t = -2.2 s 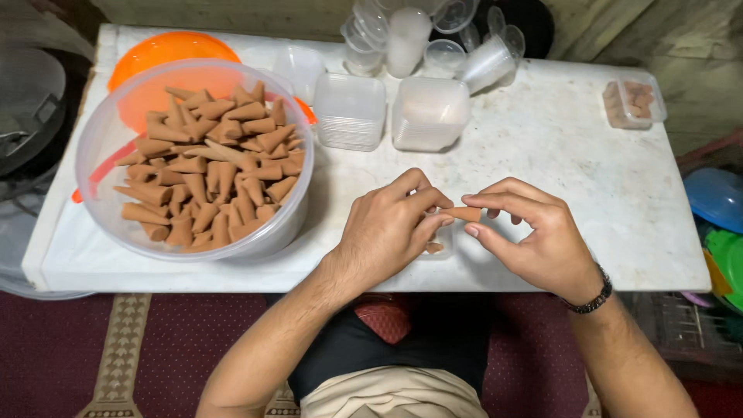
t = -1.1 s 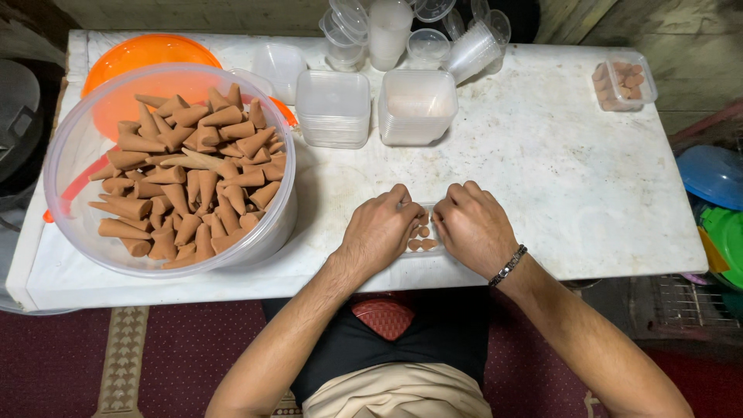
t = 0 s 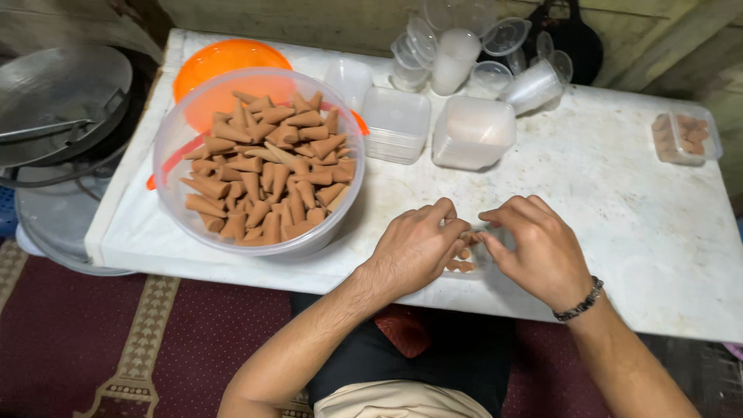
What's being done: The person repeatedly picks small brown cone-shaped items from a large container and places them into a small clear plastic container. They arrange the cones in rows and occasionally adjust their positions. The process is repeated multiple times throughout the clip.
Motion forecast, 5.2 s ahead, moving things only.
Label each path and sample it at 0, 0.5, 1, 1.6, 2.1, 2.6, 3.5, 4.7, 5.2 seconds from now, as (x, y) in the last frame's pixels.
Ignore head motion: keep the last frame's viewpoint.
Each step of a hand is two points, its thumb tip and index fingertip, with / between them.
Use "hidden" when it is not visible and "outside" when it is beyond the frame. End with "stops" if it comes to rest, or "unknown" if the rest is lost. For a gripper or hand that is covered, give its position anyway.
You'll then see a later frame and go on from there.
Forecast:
small brown cone: hidden hidden hidden hidden (356, 154) (507, 234) (476, 251) hidden hidden
left hand: (461, 244)/(456, 237) (326, 172)/(331, 149) (264, 136)/(261, 121) (289, 121)/(275, 119) (342, 158)/(319, 162) (479, 232)/(481, 229) (450, 234)/(452, 224) stops
right hand: (488, 237)/(485, 222) (365, 163)/(354, 151) (329, 139)/(315, 127) (330, 137)/(319, 126) (386, 175)/(387, 140) (520, 247)/(519, 230) (483, 260)/(486, 259) stops

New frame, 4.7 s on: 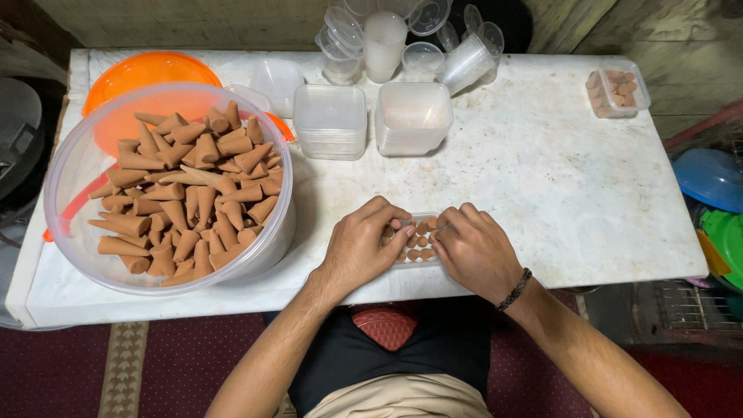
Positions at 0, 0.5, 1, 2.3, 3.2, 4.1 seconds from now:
left hand: (405, 230)/(406, 219) (405, 229)/(406, 219) (405, 230)/(406, 219) (110, 210)/(106, 198) (166, 132)/(159, 124) (404, 196)/(407, 193)
right hand: (437, 243)/(444, 242) (439, 242)/(444, 239) (438, 242)/(441, 237) (199, 136)/(163, 139) (228, 118)/(178, 93) (416, 228)/(422, 193)

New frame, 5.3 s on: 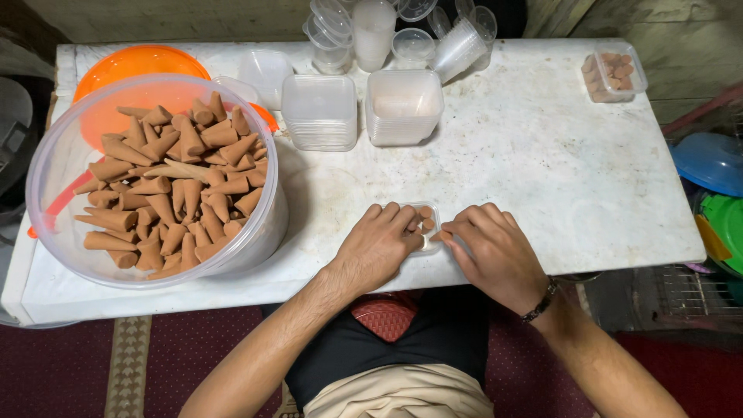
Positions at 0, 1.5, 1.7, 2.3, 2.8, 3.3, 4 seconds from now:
left hand: (404, 239)/(412, 243) (408, 235)/(410, 235) (405, 234)/(405, 232) (392, 231)/(395, 225) (320, 226)/(332, 202) (95, 168)/(107, 152) (103, 135)/(112, 116)
right hand: (449, 242)/(445, 232) (435, 247)/(438, 237) (446, 242)/(447, 235) (451, 235)/(448, 225) (419, 209)/(413, 194) (226, 137)/(209, 123) (195, 106)/(158, 64)

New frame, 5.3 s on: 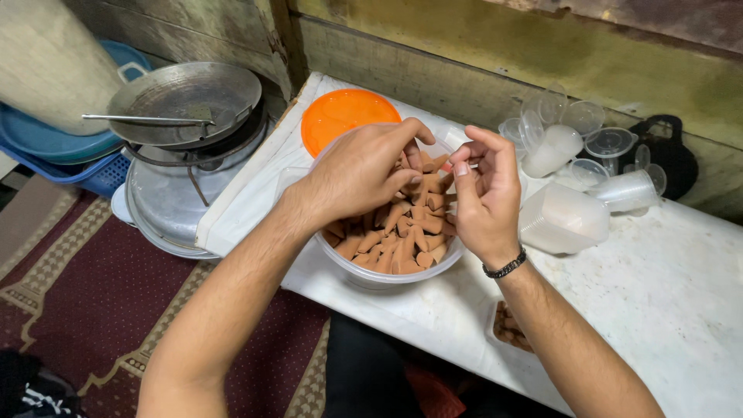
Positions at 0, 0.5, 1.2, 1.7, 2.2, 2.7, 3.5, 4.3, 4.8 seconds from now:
small brown cone: (409, 166) (575, 283) (571, 318) (539, 331) hidden hidden hidden hidden hidden
left hand: (413, 175)/(423, 145) (579, 287)/(592, 272) (525, 297)/(529, 277) (511, 293)/(529, 286) (510, 294)/(528, 285) (508, 299)/(527, 286) (500, 296)/(519, 284) (530, 333)/(548, 316) (422, 195)/(424, 187)
right hand: (464, 163)/(469, 129) (555, 290)/(582, 280) (581, 328)/(579, 313) (549, 329)/(552, 331) (541, 329)/(542, 328) (548, 327)/(552, 326) (557, 326)/(559, 322) (561, 242)/(548, 237) (496, 165)/(492, 140)

